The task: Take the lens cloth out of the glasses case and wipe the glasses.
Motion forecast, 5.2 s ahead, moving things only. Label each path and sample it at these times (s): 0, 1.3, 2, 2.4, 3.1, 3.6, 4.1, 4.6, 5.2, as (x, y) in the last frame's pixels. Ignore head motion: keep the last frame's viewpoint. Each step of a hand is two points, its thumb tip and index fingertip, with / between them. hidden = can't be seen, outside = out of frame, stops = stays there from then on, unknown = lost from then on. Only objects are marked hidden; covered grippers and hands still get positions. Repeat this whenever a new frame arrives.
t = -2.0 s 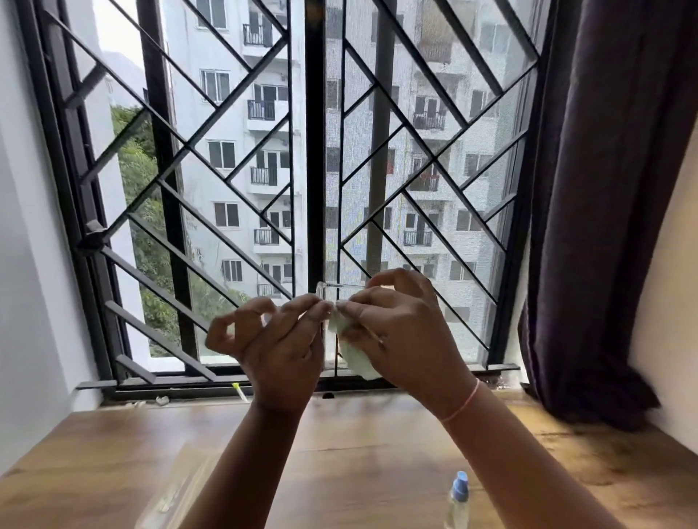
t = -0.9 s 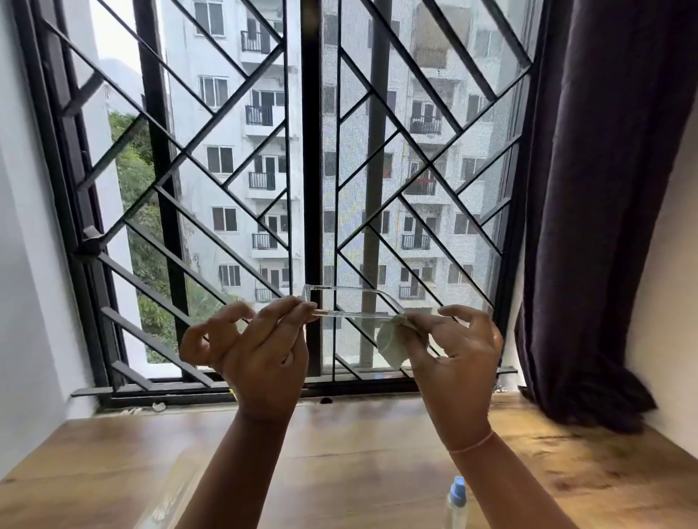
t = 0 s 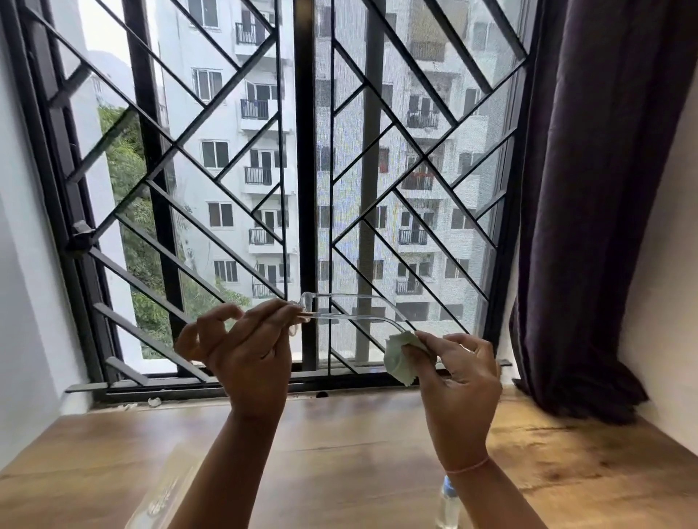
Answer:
clear-framed glasses: (333, 311) (332, 385) (339, 391) (334, 396) (343, 391) (353, 388) (353, 386) (355, 387) (352, 378)
light green lens cloth: (402, 357) outside outside stops
left hand: (290, 299)/(294, 297) (282, 384)/(278, 370) (285, 384)/(283, 375) (280, 390)/(280, 379) (290, 387)/(289, 374) (297, 381)/(298, 364) (313, 364)/(313, 353) (325, 370)/(328, 367) (322, 374)/(329, 355)
right hand: (412, 341)/(416, 324) outside (397, 380)/(401, 360) (397, 376)/(387, 350) (393, 371)/(375, 360) (407, 378)/(384, 359) (403, 377)/(384, 365) (386, 385)/(384, 373) (386, 382)/(381, 373)

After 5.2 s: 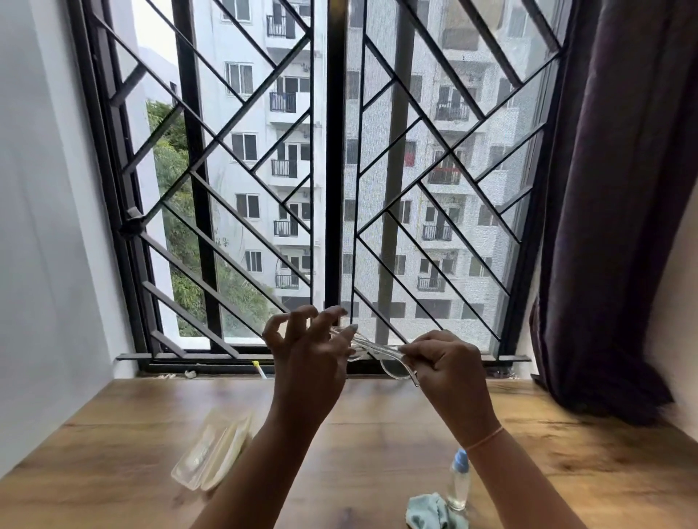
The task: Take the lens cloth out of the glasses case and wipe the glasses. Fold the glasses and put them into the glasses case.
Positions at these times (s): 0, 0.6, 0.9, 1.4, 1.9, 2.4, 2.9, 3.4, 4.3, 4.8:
clear-framed glasses: (373, 352) (374, 359) (364, 345) (326, 327) (333, 341) (349, 352) (366, 381) (369, 408) (374, 404) (370, 422)
left hand: (345, 347)/(353, 330) (364, 341)/(361, 346) (351, 325)/(352, 323) (322, 327)/(322, 316) (338, 338)/(336, 327) (353, 357)/(350, 341) (306, 381)/(302, 362) (319, 395)/(317, 371) (314, 403)/(308, 375) (245, 482)/(166, 459)
right hand: (403, 358)/(399, 349) (397, 361)/(390, 354) (389, 337)/(383, 328) (414, 327)/(407, 316) (394, 346)/(393, 324) (411, 339)/(409, 331) (425, 367)/(426, 357) (427, 396)/(423, 389) (425, 398)/(418, 383) (420, 416)/(411, 403)

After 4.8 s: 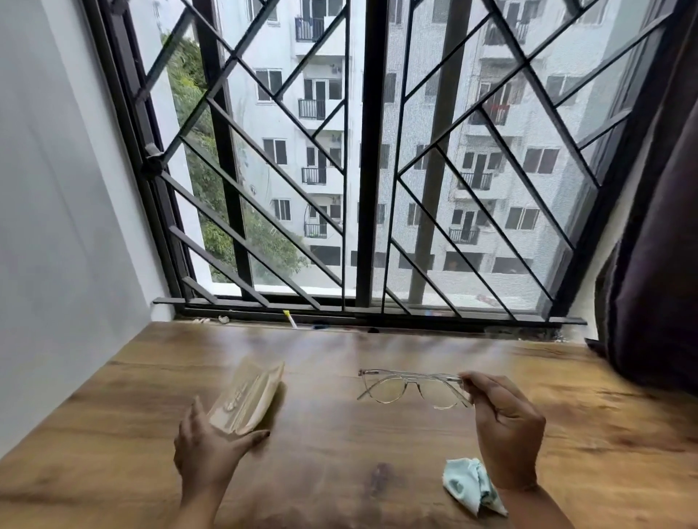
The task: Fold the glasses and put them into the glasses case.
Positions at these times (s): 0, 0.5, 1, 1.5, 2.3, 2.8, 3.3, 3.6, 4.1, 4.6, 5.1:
clear-framed glasses: (412, 387) (417, 387) (418, 383) (446, 409) (426, 437) (400, 429) (395, 430) (397, 427) (392, 429) stops
translucent glasses case: (246, 399) (248, 395) (267, 387) (375, 414) (395, 423) stops
left hand: (278, 433)/(201, 404) (267, 421)/(191, 419) (283, 423)/(214, 396) (342, 463)/(321, 384) (351, 459)/(334, 390) (348, 452)/(324, 386) (347, 451)/(325, 383) (346, 452)/(324, 380) (345, 452)/(329, 380) stops
right hand: (471, 385)/(462, 372) (474, 387)/(464, 373) (474, 383)/(463, 367) (502, 405)/(499, 391) (474, 436)/(467, 414) (449, 430)/(436, 402) (441, 429)/(425, 413) (445, 432)/(433, 416) (438, 436)/(419, 421) stops

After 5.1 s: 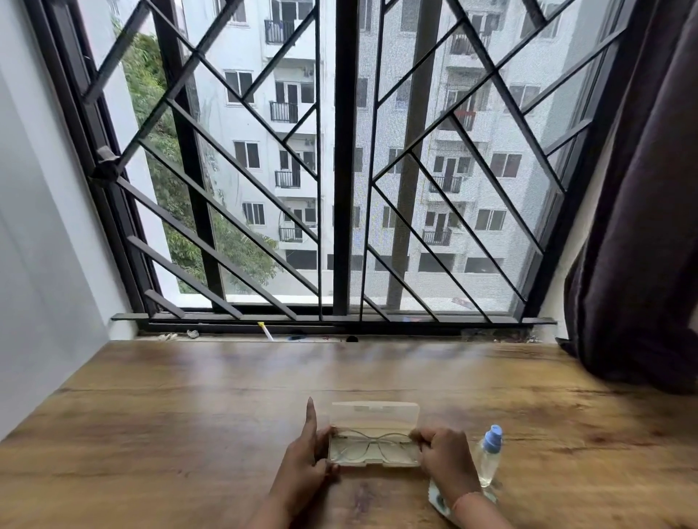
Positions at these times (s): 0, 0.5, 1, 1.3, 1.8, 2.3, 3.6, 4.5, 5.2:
clear-framed glasses: (373, 447) (373, 447) (372, 445) (372, 444) (370, 441) (370, 440) (363, 435) (269, 420) (269, 419)
translucent glasses case: (374, 434) (374, 435) (372, 433) (372, 433) (369, 428) (369, 427) (361, 422) (257, 417) (259, 415)
left hand: (321, 470)/(306, 399) (324, 469)/(308, 401) (319, 463)/(312, 409) (320, 463)/(314, 410) (321, 457)/(309, 407) (320, 456)/(312, 406) (324, 463)/(291, 406) (279, 454)/(194, 451) (280, 450)/(206, 448)
right hand: (419, 447)/(404, 436) (422, 452)/(417, 431) (425, 459)/(415, 435) (425, 458)/(414, 435) (420, 456)/(412, 436) (419, 456)/(412, 437) (414, 461)/(412, 432) (390, 485)/(400, 455) (387, 495)/(396, 461)

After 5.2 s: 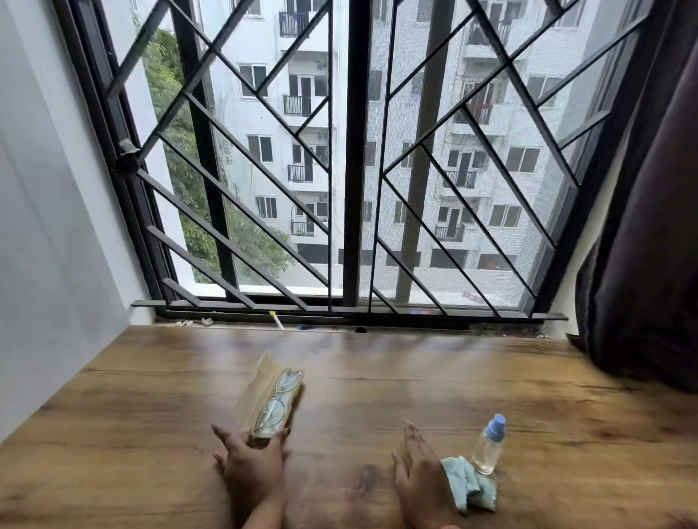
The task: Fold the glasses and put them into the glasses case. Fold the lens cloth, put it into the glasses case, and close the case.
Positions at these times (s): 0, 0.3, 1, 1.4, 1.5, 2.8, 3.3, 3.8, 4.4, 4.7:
light green lens cloth: (468, 484) (468, 484) (457, 481) (471, 494) (471, 490) (387, 254) (418, 225) (429, 253) (426, 250) (429, 245)
left hand: (289, 430)/(220, 426) (284, 424)/(216, 429) (468, 516)/(454, 482) (460, 494)/(453, 469) (449, 474)/(447, 465) (358, 208)/(371, 190) (364, 181)/(372, 167) (370, 206)/(367, 206) (433, 172)/(430, 182) (458, 111)/(437, 176)
right hand: (391, 478)/(400, 447) (414, 445)/(416, 422) (462, 483)/(463, 484) (463, 479)/(470, 485) (471, 472)/(477, 478) (446, 226)/(448, 222) (479, 191)/(482, 176) (468, 206)/(475, 197) (426, 179)/(428, 164) (424, 181)/(431, 147)

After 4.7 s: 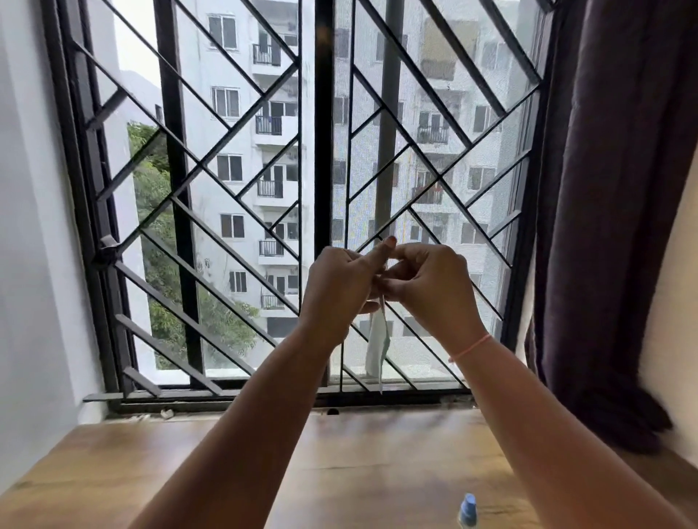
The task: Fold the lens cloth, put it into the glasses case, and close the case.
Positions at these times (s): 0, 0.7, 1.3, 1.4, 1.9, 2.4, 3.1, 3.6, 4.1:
light green lens cloth: (378, 338) (379, 327) (385, 339) (383, 338) (379, 314) (376, 305) (371, 309) (382, 305) (386, 300)
left hand: (393, 236)/(384, 278) (380, 313)/(386, 302) (365, 317)/(361, 290) (359, 322)/(359, 291) (361, 296)/(359, 275) (359, 278)/(361, 279) (362, 291)/(355, 285) (360, 301)/(374, 288) (357, 289)/(364, 282)
right hand: (375, 282)/(378, 256) (391, 275)/(386, 263) (396, 316)/(395, 293) (399, 317)/(394, 295) (398, 301)/(393, 288) (397, 283)/(396, 282) (390, 307)/(386, 285) (396, 305)/(395, 289) (404, 292)/(403, 287)

